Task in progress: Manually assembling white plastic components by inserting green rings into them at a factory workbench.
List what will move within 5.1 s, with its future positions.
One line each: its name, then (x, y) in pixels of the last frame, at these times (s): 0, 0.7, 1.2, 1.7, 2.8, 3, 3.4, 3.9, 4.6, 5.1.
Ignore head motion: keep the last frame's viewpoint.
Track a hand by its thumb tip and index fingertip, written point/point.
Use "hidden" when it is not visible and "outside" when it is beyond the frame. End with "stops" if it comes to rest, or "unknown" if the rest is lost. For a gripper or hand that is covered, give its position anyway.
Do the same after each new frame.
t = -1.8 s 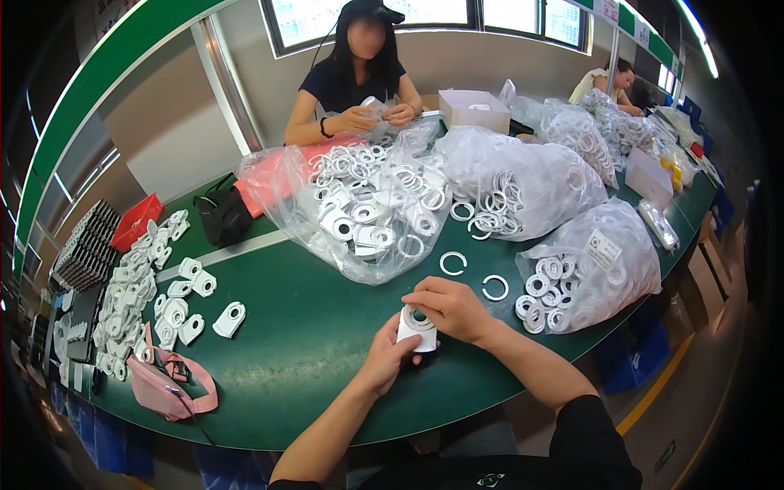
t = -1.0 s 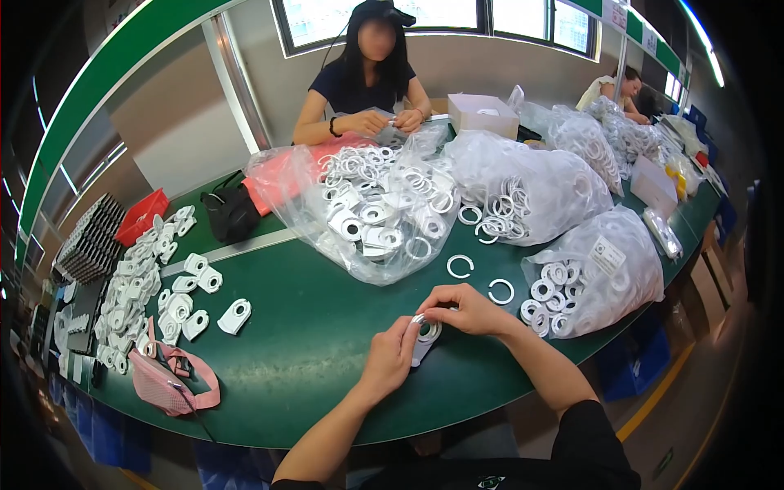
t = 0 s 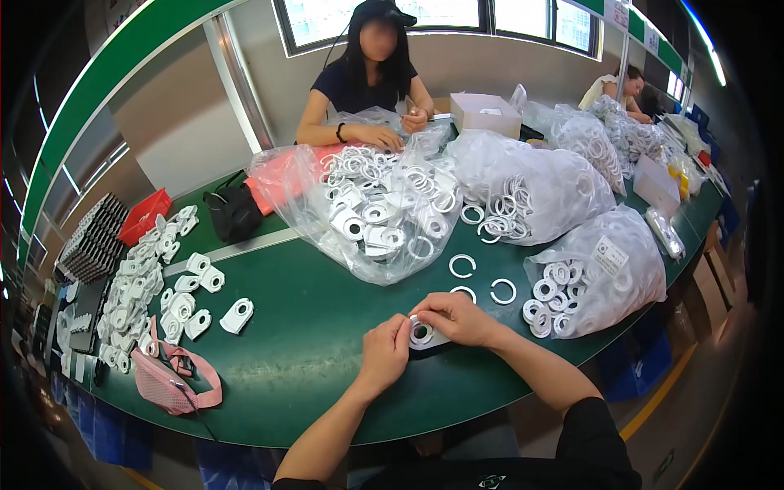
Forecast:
white plastic housing: (425, 333) (418, 315) (241, 278) (177, 313) stops
white plastic housing: (390, 239) (390, 239) (390, 239) (379, 239) (415, 324) (409, 319) (409, 313) (424, 313) (421, 322) (432, 341)
white C-shaped clip ring: (463, 298) (463, 298) (463, 298) (463, 298) (463, 298) (461, 298) (443, 286) (421, 303) (421, 311) (435, 332)
white round ring insert: hidden hidden hidden (539, 270) (408, 310) (403, 306) (403, 303) (421, 303) hidden hidden
left hand: (407, 321)/(410, 333) (419, 331)/(405, 306) (247, 284)/(251, 283) (370, 239)/(371, 232) (402, 308)/(418, 304) (400, 304)/(412, 302) (412, 318)/(413, 301) (425, 332)/(427, 299) (424, 321)/(426, 305) (425, 322)/(424, 326)
right hand: (423, 316)/(416, 316) (417, 312)/(426, 304) (497, 284)/(496, 274) (539, 289)/(531, 275) (426, 324)/(421, 316) (443, 297)/(436, 290) (453, 281)/(453, 277) (438, 292)/(435, 293) (431, 300)/(431, 294) (435, 319)/(432, 317)

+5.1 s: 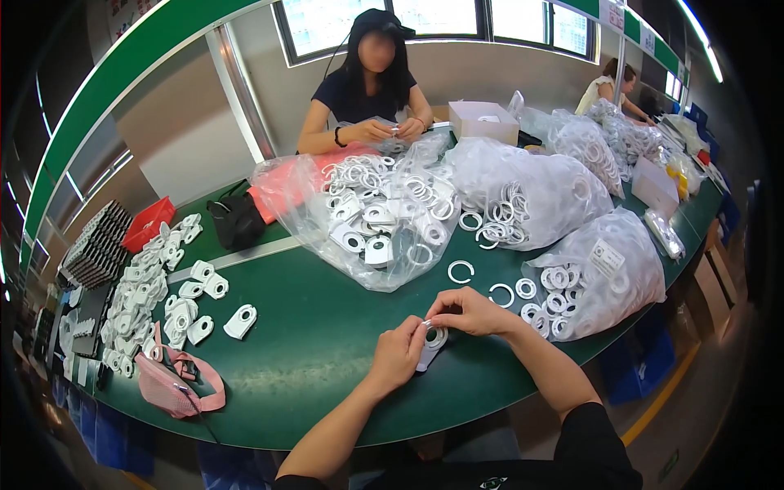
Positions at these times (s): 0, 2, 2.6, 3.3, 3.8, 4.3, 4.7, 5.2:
white plastic housing: (430, 344) (427, 318) (417, 323) (428, 322) (426, 319) (362, 332) (217, 273) (217, 273)
white plastic housing: (240, 321) (240, 321) (240, 321) (240, 321) (240, 321) (240, 321) (200, 321) (201, 329)
white C-shaped clip ring: (434, 336) (424, 311) (435, 302) (434, 309) (429, 308) (363, 323) hidden hidden
left hand: (424, 326)/(423, 330) (430, 333)/(414, 302) (433, 327)/(415, 291) (438, 331)/(428, 322) (430, 329)/(422, 331) (349, 339)/(346, 336) (212, 299)/(196, 291) (390, 252)/(375, 241)
right hand: (433, 323)/(431, 321) (421, 307)/(431, 308) (437, 299)/(438, 302) (433, 301)/(431, 297) (436, 305)/(430, 297) (426, 323)/(434, 314) (490, 264)/(491, 256) (523, 283)/(518, 274)

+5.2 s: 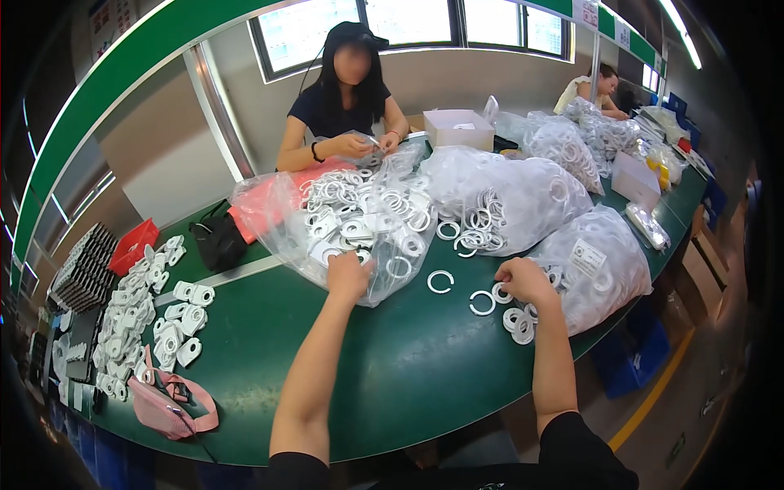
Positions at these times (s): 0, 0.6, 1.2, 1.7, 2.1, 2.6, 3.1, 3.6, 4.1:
white plastic housing: (359, 258) (391, 332) (391, 347) (413, 344) (414, 348) (407, 349) (411, 362) (412, 339) (415, 348)
white C-shaped clip ring: (440, 282) (440, 282) (447, 285) (414, 331) (415, 335) (412, 337) (415, 352) (405, 339) (408, 347)
white round ring insert: (502, 292) (410, 324) (388, 335) (414, 333) hidden hidden hidden hidden hidden
left hand: (372, 265)/(358, 256) (370, 311)/(394, 308) (387, 327)/(399, 333) (414, 354)/(417, 329) (414, 355)/(420, 333) (415, 347)/(417, 330) (402, 339)/(403, 346) (388, 328)/(405, 337) (396, 335)/(393, 347)
right hand: (507, 287)/(502, 279) (416, 318)/(410, 309) (447, 296)/(449, 284) (414, 320)/(411, 316) (409, 329)/(407, 324) (410, 322)/(407, 317) (411, 335)/(413, 333) (411, 320)/(403, 322) (409, 333)/(407, 333)

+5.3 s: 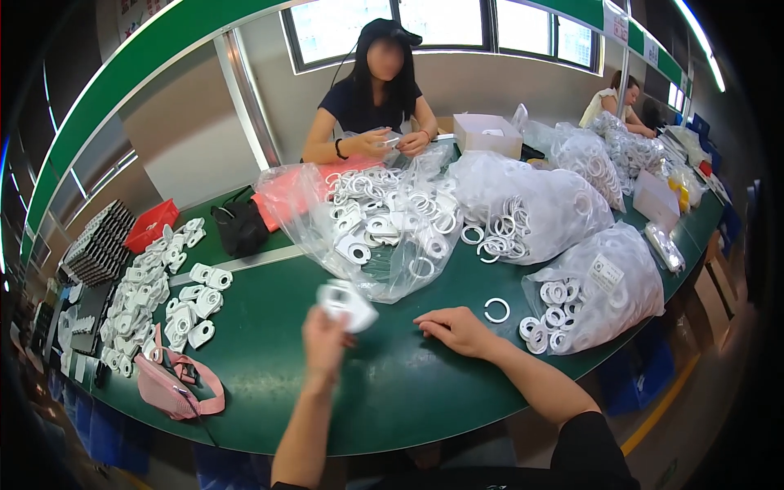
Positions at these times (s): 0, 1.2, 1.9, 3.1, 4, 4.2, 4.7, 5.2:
white plastic housing: hidden hidden hidden hidden hidden (358, 245) (399, 314) (390, 338)
left hand: (344, 315)/(340, 311) (455, 229)/(445, 207) (419, 246)/(383, 224) (378, 262)/(354, 232) (386, 235)/(392, 216) (357, 252)/(356, 246) (409, 323)/(401, 304) (400, 352)/(412, 325)
right hand: (425, 327)/(420, 324) (423, 341)/(419, 337) (424, 339)/(421, 336) (490, 223)/(490, 233) (466, 260)/(474, 237) (429, 288)/(431, 255) (458, 270)/(459, 256) (525, 332)/(521, 314)

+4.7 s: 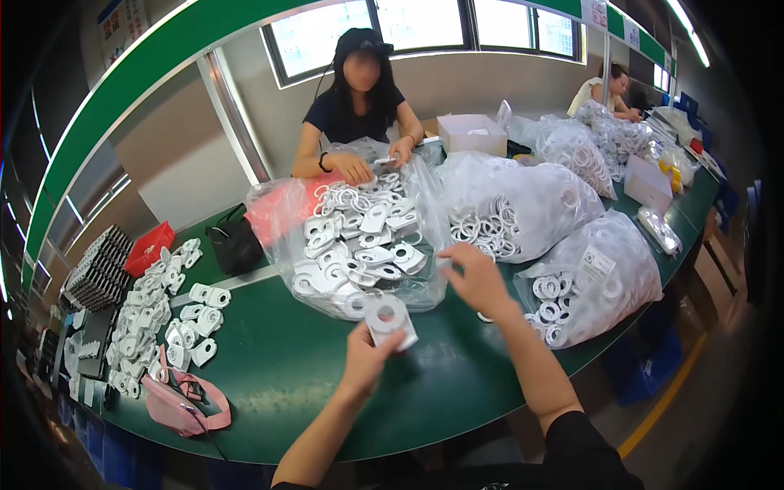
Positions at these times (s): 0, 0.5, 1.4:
white plastic housing: (390, 322) (383, 346) (405, 348)
white round ring insert: hidden (525, 320) (398, 339)
left hand: (400, 330)/(390, 312) (393, 359)/(403, 332) (393, 337)/(407, 328)
right hand: (445, 274)/(445, 260) (518, 329)/(513, 312) (406, 330)/(400, 320)

